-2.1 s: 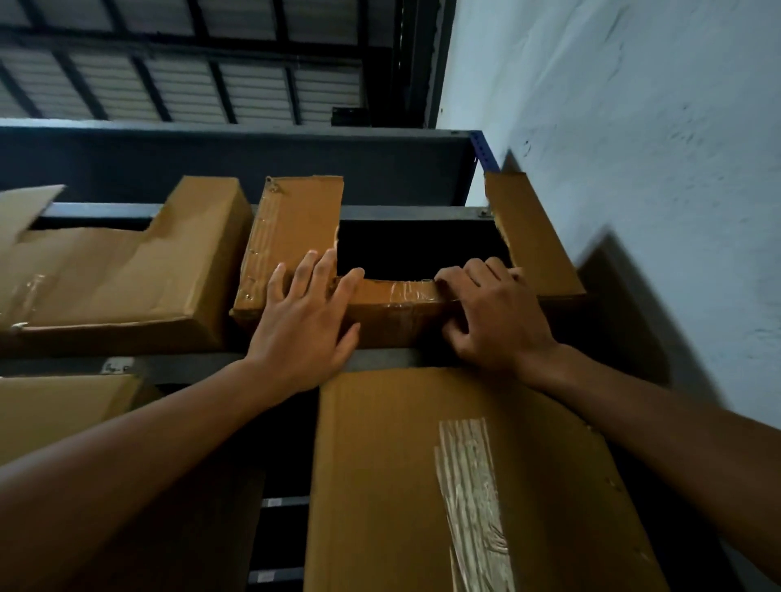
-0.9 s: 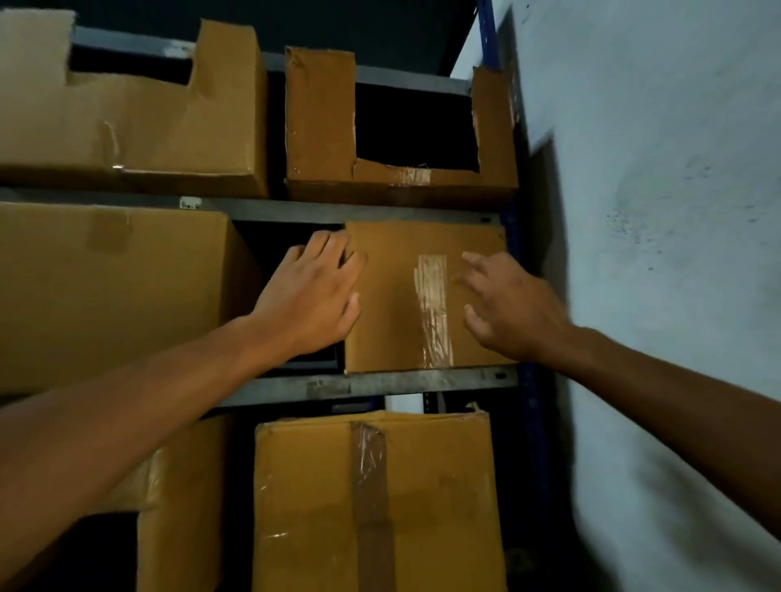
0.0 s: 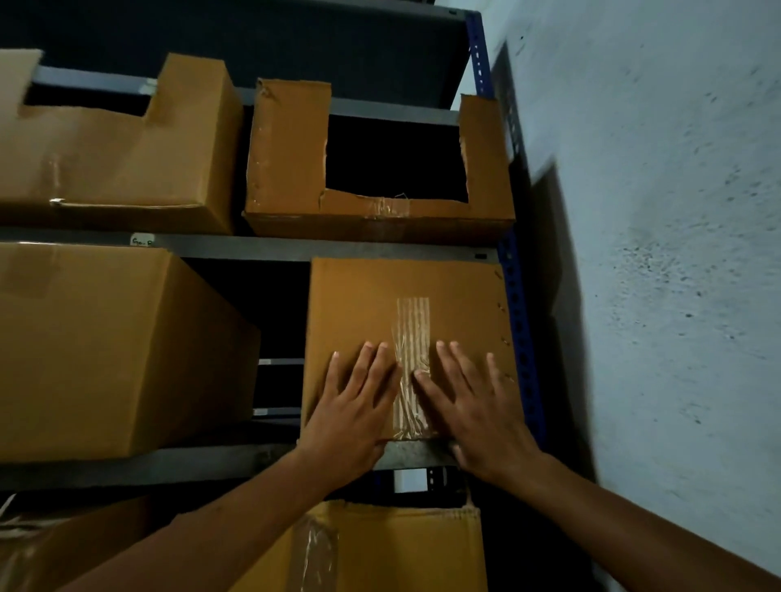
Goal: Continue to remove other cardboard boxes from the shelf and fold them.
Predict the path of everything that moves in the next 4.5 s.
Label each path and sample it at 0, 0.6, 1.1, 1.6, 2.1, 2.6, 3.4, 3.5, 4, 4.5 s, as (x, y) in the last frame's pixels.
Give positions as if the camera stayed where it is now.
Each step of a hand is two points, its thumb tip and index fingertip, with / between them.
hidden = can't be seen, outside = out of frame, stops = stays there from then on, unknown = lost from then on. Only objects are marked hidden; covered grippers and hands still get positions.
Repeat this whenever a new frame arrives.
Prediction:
brown cardboard box with clear tape: (411, 345) (411, 345) (413, 356) (407, 361) (384, 408) hidden hidden hidden hidden hidden
left hand: (379, 452)/(390, 366) (401, 292)/(392, 266) (405, 232)/(379, 264) (390, 197)/(355, 237) (320, 4)/(273, 158) unknown
right hand: (453, 464)/(427, 369) (422, 297)/(430, 253) (427, 240)/(445, 266) (410, 196)/(444, 243) (376, 41)/(461, 154) unknown

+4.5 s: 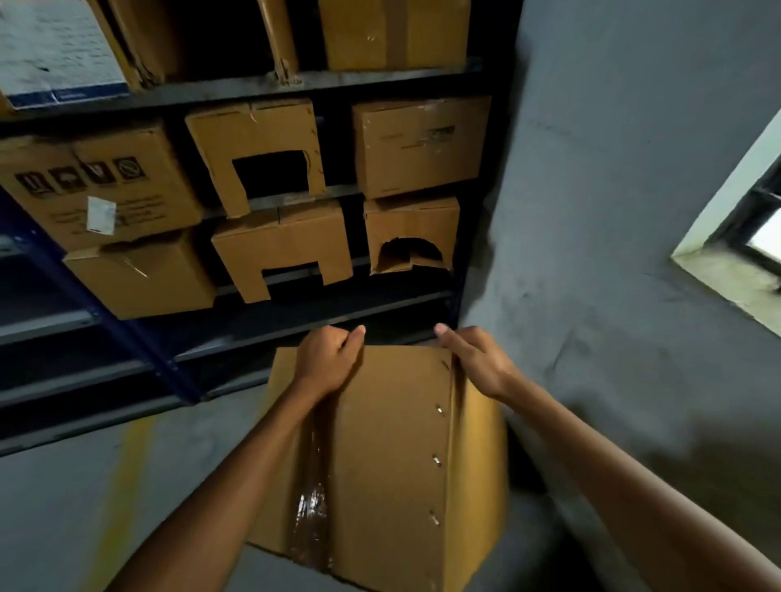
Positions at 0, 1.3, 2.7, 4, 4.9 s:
brown cardboard box with clear tape: (381, 461) (424, 449) (425, 443) (407, 377) outside
left hand: (361, 323)/(346, 358) (342, 321)/(328, 355) (416, 369)/(403, 334) (323, 314)/(318, 289) outside
right hand: (436, 326)/(461, 359) (428, 339)/(441, 370) (400, 340)/(414, 360) (494, 332)/(489, 321) outside

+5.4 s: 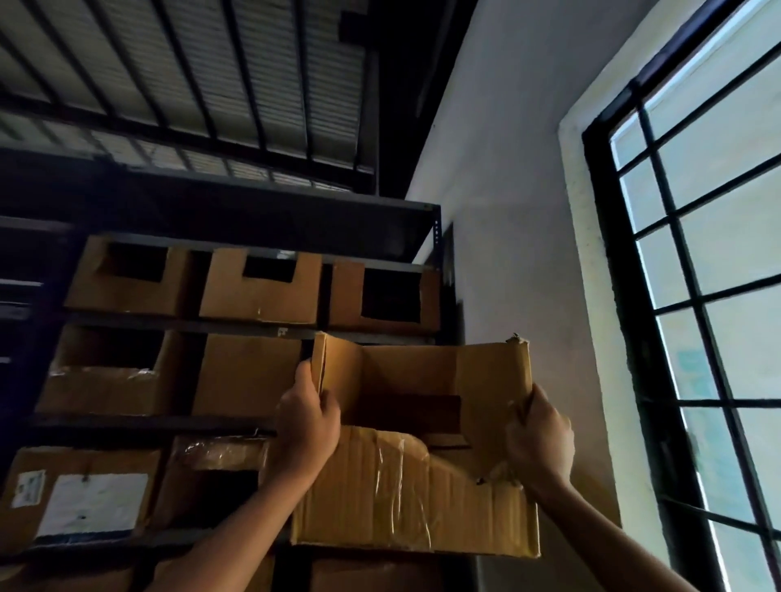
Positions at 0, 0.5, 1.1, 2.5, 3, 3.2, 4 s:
brown cardboard box with clear tape: (419, 449) (405, 418) (390, 415) (391, 391) stops
left hand: (329, 389)/(325, 372) (339, 368)/(336, 353) (336, 376)/(327, 352) (385, 388)/(380, 382) (385, 387)/(379, 382) (385, 387)/(380, 380) (388, 390)/(385, 374)
right hand: (517, 407)/(516, 395) (485, 382)/(485, 372) (445, 377)/(457, 364) (392, 394)/(401, 394) (392, 393)/(401, 394) (392, 393)/(402, 394) (401, 391)/(403, 385)

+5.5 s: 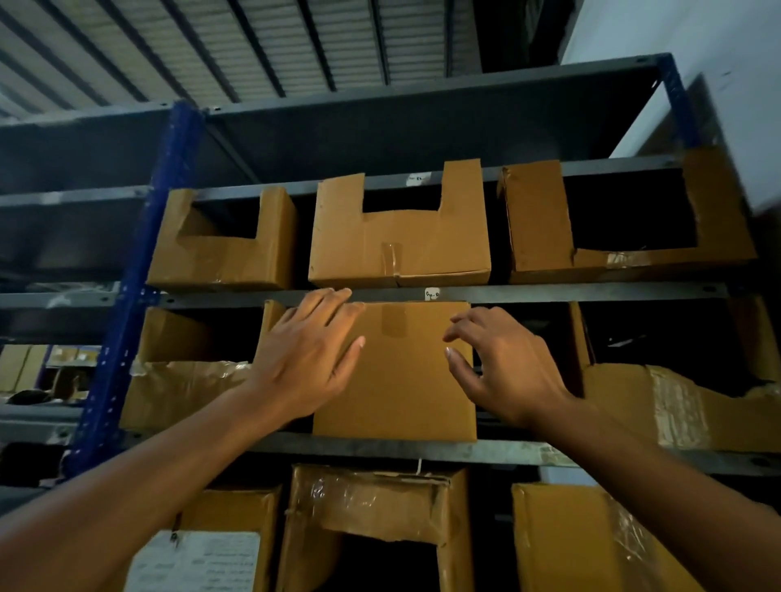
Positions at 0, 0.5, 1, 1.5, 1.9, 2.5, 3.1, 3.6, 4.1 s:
long plain brown cardboard box: (397, 370) (397, 370) (398, 378) (391, 373) (384, 371) (388, 371) (385, 369) (367, 359) (386, 303)
left hand: (359, 337)/(356, 306) (381, 320)/(376, 302) (388, 313)/(379, 305) (379, 353)/(374, 319) (372, 441)/(366, 391) (360, 428)/(360, 378) (338, 429)/(351, 376) (310, 433)/(327, 372) (277, 414)/(323, 336)
right hand: (447, 349)/(445, 334) (417, 327)/(418, 303) (405, 313)/(417, 300) (407, 353)/(416, 314) (404, 450)/(405, 389) (427, 436)/(416, 378) (437, 434)/(413, 375) (435, 453)/(399, 371) (502, 465)/(435, 341)

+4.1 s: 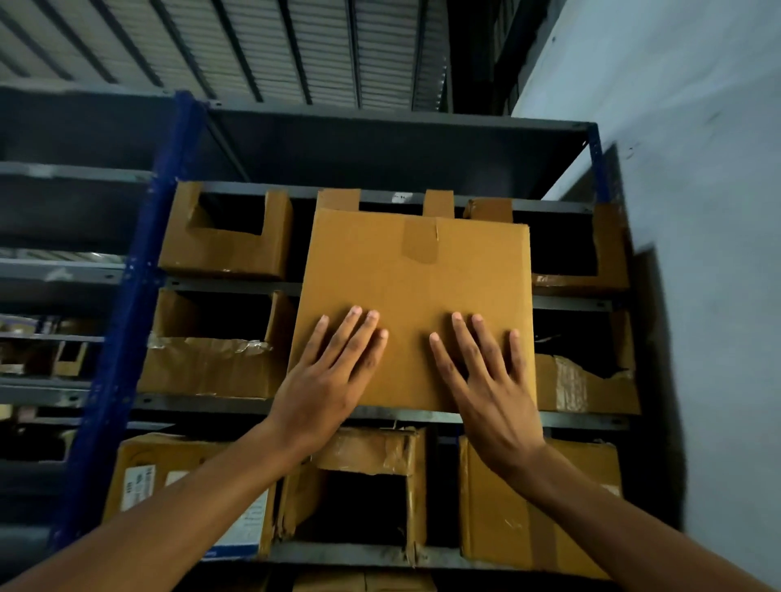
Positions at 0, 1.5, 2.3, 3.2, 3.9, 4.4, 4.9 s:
left hand: (340, 372)/(376, 327) outside outside unknown
right hand: (469, 400)/(440, 333) outside unknown

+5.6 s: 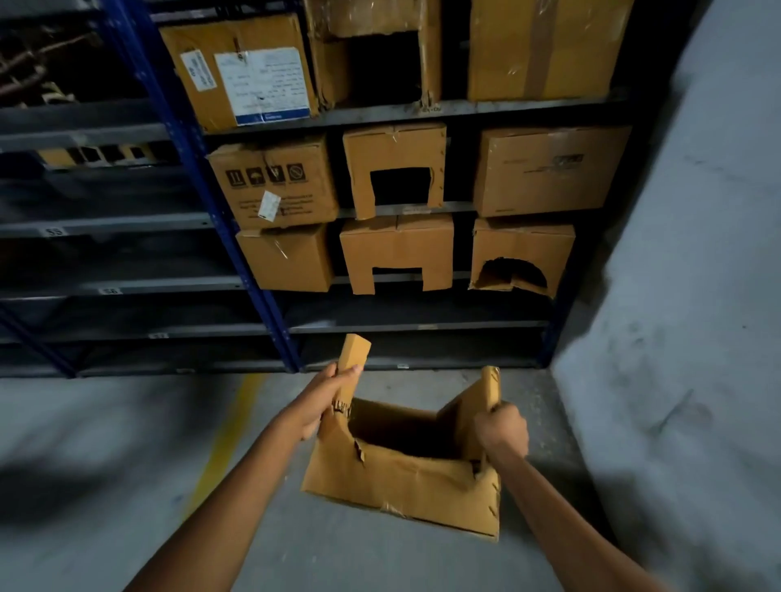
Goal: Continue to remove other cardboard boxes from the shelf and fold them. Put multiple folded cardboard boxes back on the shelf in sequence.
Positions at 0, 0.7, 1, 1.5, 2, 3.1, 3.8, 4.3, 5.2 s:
long plain brown cardboard box: (409, 452) (396, 392) (341, 309) (250, 36) outside outside outside outside outside
left hand: (362, 370)/(360, 366) (312, 307)/(302, 313) (226, 218)/(193, 195) outside outside outside outside outside outside
right hand: (483, 416)/(488, 417) (499, 344)/(498, 344) (481, 241)/(478, 239) outside outside outside outside outside outside

